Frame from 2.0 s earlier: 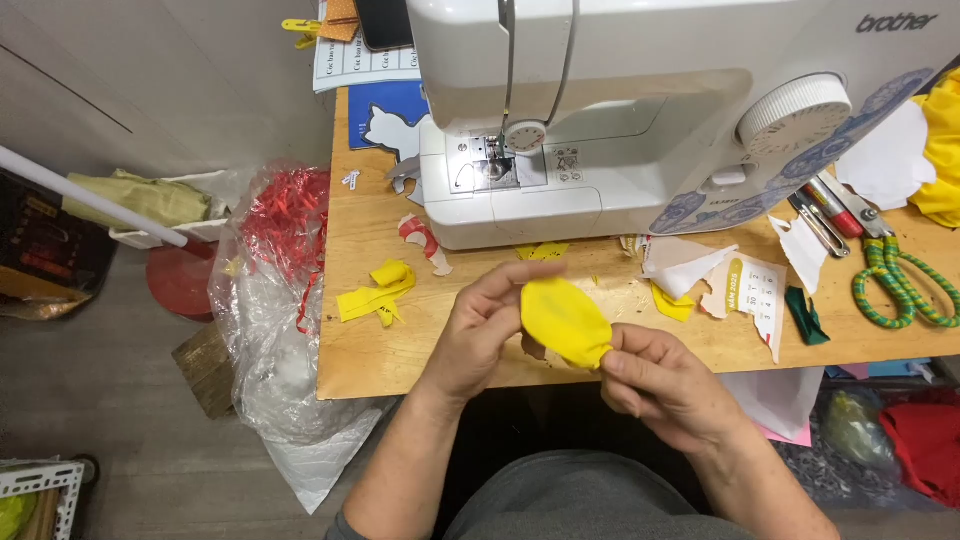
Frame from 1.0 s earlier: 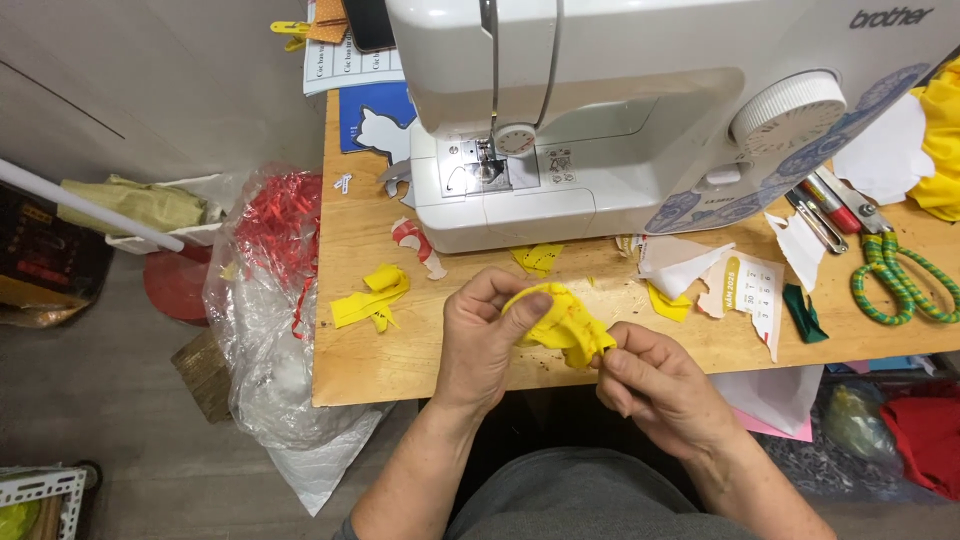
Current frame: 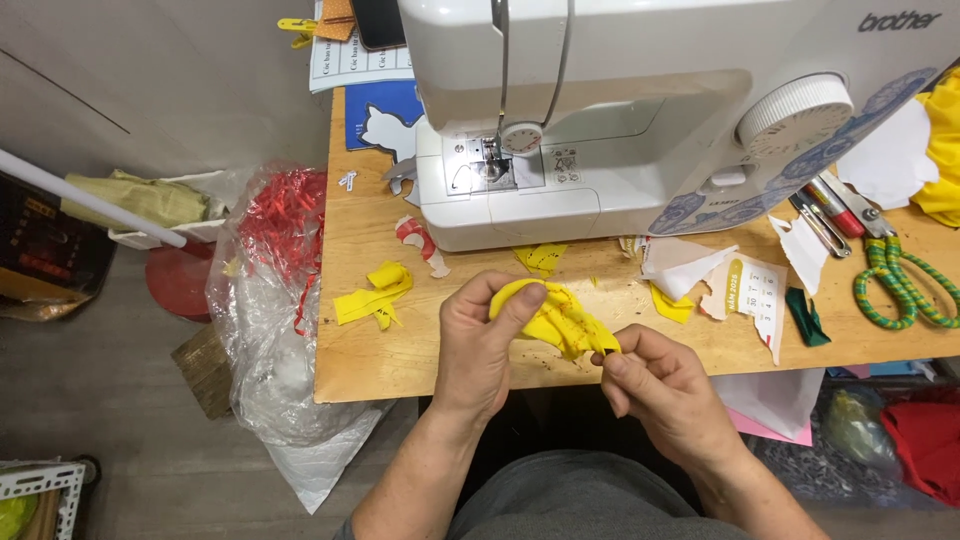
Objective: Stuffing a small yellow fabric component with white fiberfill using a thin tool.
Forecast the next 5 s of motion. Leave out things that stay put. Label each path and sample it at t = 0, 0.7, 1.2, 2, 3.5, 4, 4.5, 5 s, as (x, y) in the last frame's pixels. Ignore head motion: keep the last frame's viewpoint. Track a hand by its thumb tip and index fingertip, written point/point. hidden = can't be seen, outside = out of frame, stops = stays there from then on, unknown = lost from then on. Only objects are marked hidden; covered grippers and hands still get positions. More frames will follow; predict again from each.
yellow stitched fabric piece: (558, 318) (556, 322) (572, 324) (567, 321) (564, 324) (555, 293) (551, 296) (554, 288)
left hand: (542, 291)/(537, 289) (544, 302)/(544, 301) (573, 327)/(567, 337) (574, 310)/(563, 297) (581, 312)/(572, 312) (532, 290)/(528, 280) (516, 277)/(528, 267) (494, 259)/(498, 227)
right hand: (610, 360)/(596, 366) (609, 358)/(599, 362) (605, 348)/(595, 353) (595, 345)/(587, 351) (591, 348)/(581, 352) (601, 324)/(592, 342) (592, 335)/(589, 350) (597, 323)/(593, 338)

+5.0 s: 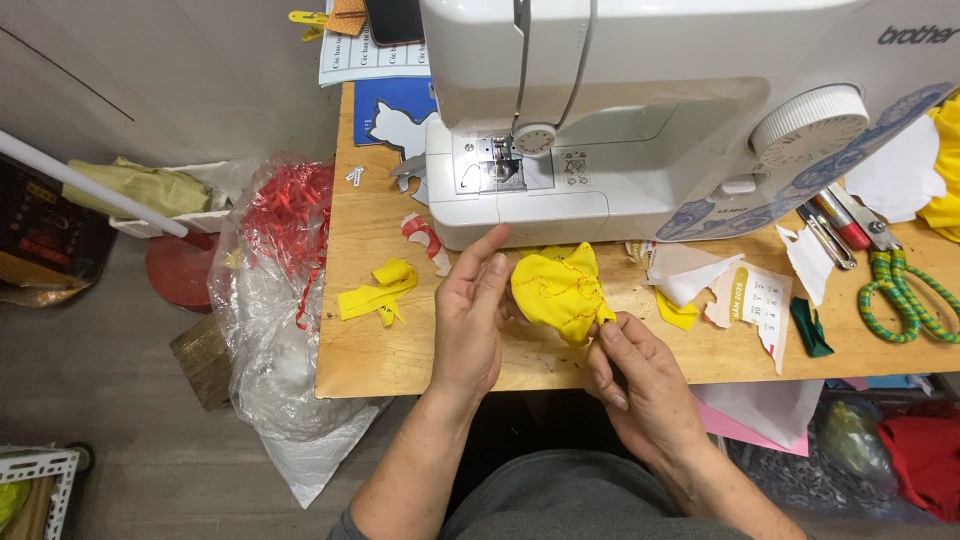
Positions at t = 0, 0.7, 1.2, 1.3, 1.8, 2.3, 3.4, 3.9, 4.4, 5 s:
yellow stitched fabric piece: (561, 291) (562, 307) (560, 324) (557, 325) (558, 310) (564, 313) (548, 296) (532, 303) (529, 302) (578, 323)
black tweezers: hidden hidden hidden hidden hidden hidden (591, 326) (594, 319) (669, 310) (651, 263)
left hand: (502, 260)/(507, 228) (551, 291)/(548, 249) (567, 300)/(559, 295) (558, 291)/(551, 283) (559, 306)/(549, 281) (558, 310)/(552, 283) (516, 276)/(518, 276) (509, 267)/(515, 261) (531, 304)/(520, 276) (556, 296)/(549, 284)
right hand: (604, 327)/(599, 342) (594, 343)/(584, 354) (588, 353)/(586, 361) (588, 354)/(582, 359) (600, 341)/(588, 347) (605, 342)/(593, 347) (602, 347)/(579, 336) (608, 341)/(588, 340) (639, 345)/(645, 338) (621, 284)/(600, 288)

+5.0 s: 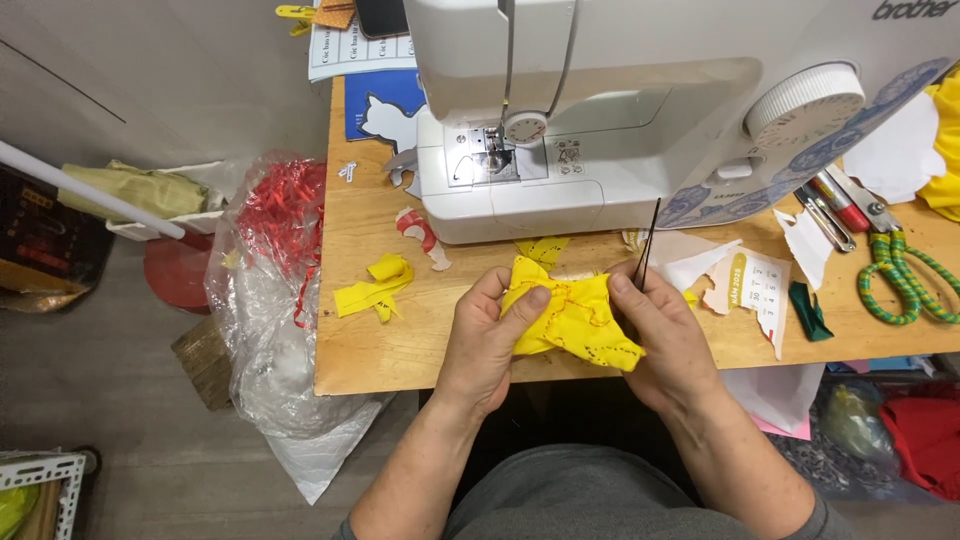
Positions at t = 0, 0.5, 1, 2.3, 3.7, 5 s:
yellow stitched fabric piece: (574, 315) (546, 308) (548, 314) (587, 367) (590, 374) (623, 343)
black tweezers: (646, 252) (632, 274) (638, 279) (624, 313) (789, 298) (666, 277)
left hand: (550, 288)/(544, 276) (524, 272)/(531, 273) (495, 281)/(513, 289) (604, 357)/(607, 299) (594, 342)/(592, 325) (602, 364)/(592, 359)
right hand: (616, 275)/(595, 278) (586, 318)/(604, 290) (655, 301)/(612, 285) (609, 362)/(603, 281) (728, 332)/(735, 309) (624, 311)/(623, 307)

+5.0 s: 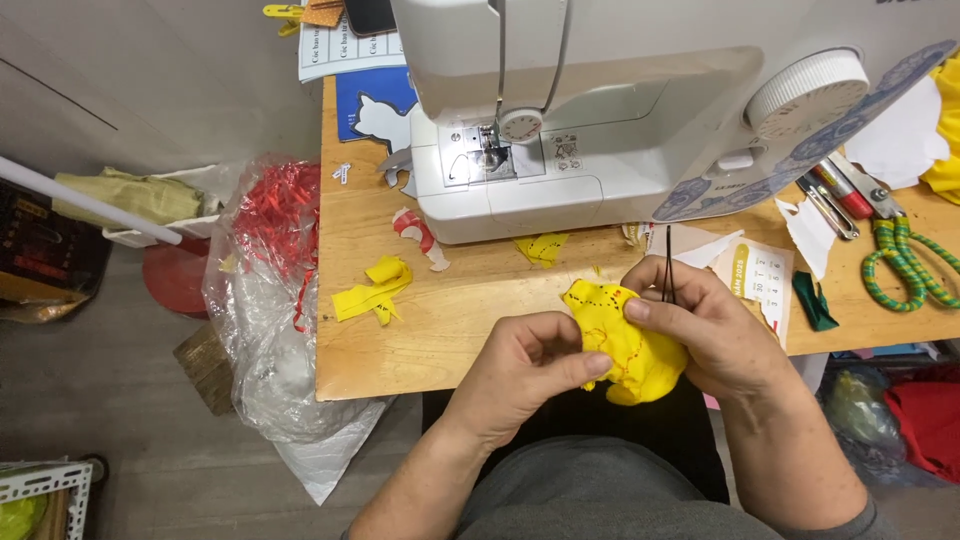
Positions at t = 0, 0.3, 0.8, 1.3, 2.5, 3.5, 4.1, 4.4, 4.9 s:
yellow stitched fabric piece: (627, 342) (630, 341) (619, 341) (567, 287) (539, 264) (522, 267) (540, 261) (538, 259) (530, 286)
black tweezers: (669, 273) (677, 274) (658, 280) (683, 243) (601, 332) (592, 319) (595, 310) (594, 333) (589, 333)
left hand: (607, 364)/(597, 359) (583, 334)/(580, 360) (600, 324)/(589, 309) (516, 283)/(529, 271) (513, 275)/(496, 239) (520, 290)/(471, 228) (533, 288)/(530, 243) (531, 278)/(527, 237) (528, 269)/(522, 244)
right hand: (628, 309)/(626, 304) (628, 304)/(620, 299) (615, 315)/(606, 306) (689, 250)/(637, 245) (615, 358)/(591, 340) (612, 351)/(585, 334) (618, 348)/(587, 335) (623, 365)/(592, 358) (616, 364)/(593, 350)

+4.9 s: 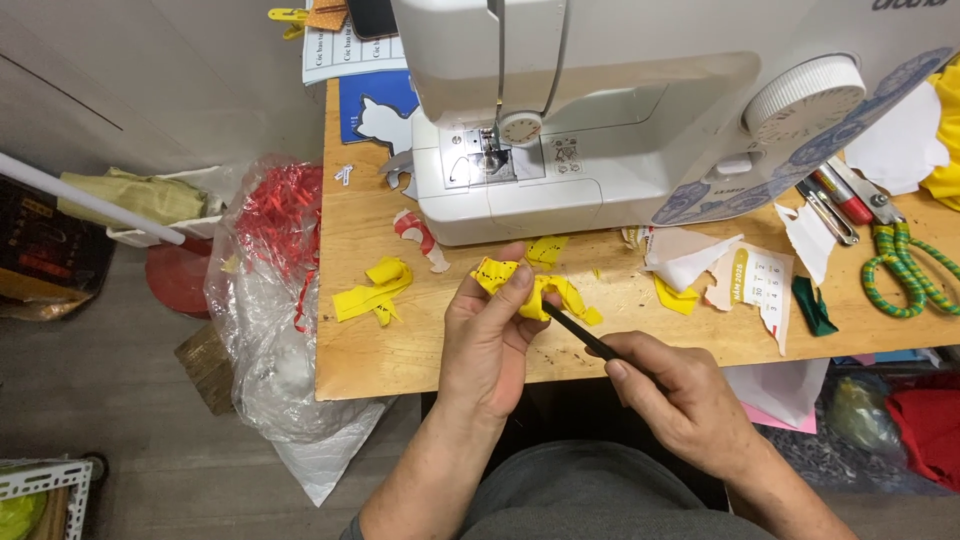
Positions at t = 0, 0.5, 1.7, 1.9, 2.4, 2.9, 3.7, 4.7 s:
yellow stitched fabric piece: (528, 289) (527, 289) (549, 296) (556, 284) (574, 286) (576, 307) stops
black tweezers: (586, 336) (581, 336) (620, 284) (627, 283) (620, 271) (636, 259) (647, 264) (659, 268)
left hand: (526, 272)/(520, 248) (529, 272)/(512, 251) (537, 283)/(530, 271) (549, 289)/(545, 266) (592, 331)/(592, 276) (569, 327)/(574, 291) (570, 321)/(568, 309) (582, 310)/(574, 297)
right hand: (613, 368)/(591, 354) (605, 364)/(578, 359) (585, 326)/(587, 320) (595, 326)/(592, 318) (579, 297)/(587, 297) (593, 304)/(613, 310) (645, 288)/(616, 299) (625, 303)/(614, 301)

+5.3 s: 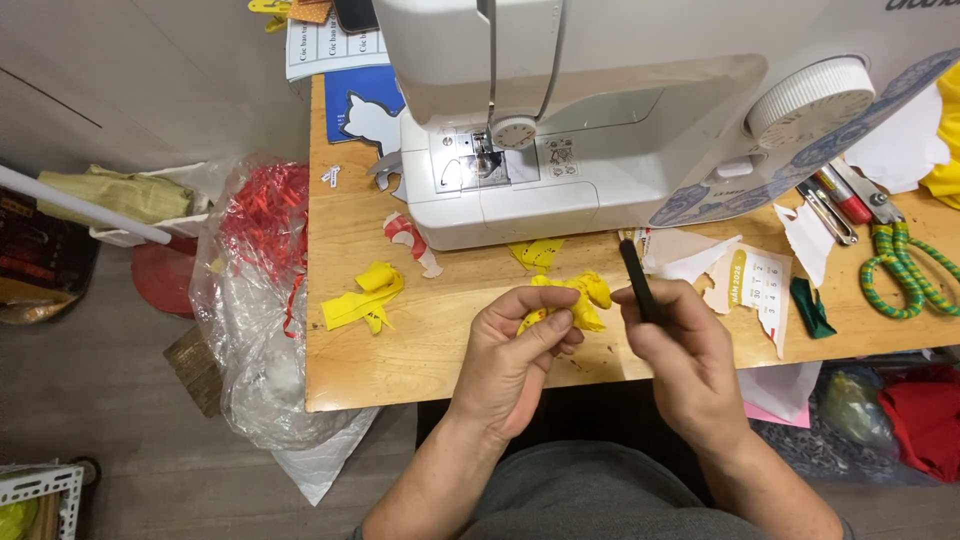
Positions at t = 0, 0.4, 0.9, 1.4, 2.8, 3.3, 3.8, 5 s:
yellow stitched fabric piece: (573, 299) (545, 273) (544, 277) (541, 282) (603, 292) (588, 326) (574, 337) (581, 317)
black tweezers: (639, 285) (614, 325) (613, 324) (611, 332) hidden hidden hidden hidden
left hand: (570, 316)/(570, 292) (543, 300)/(539, 277) (540, 304)/(537, 281) (554, 311)/(547, 290) (582, 333)/(548, 276) (599, 350)/(596, 331) (584, 341)/(582, 320) (602, 341)/(602, 318)
right hand: (632, 325)/(618, 292) (643, 355)/(629, 325) (644, 351)/(631, 323) (633, 358)/(621, 331) (639, 365)/(625, 341) (626, 376)/(606, 380) (628, 384)/(609, 377) (611, 363)/(595, 369)

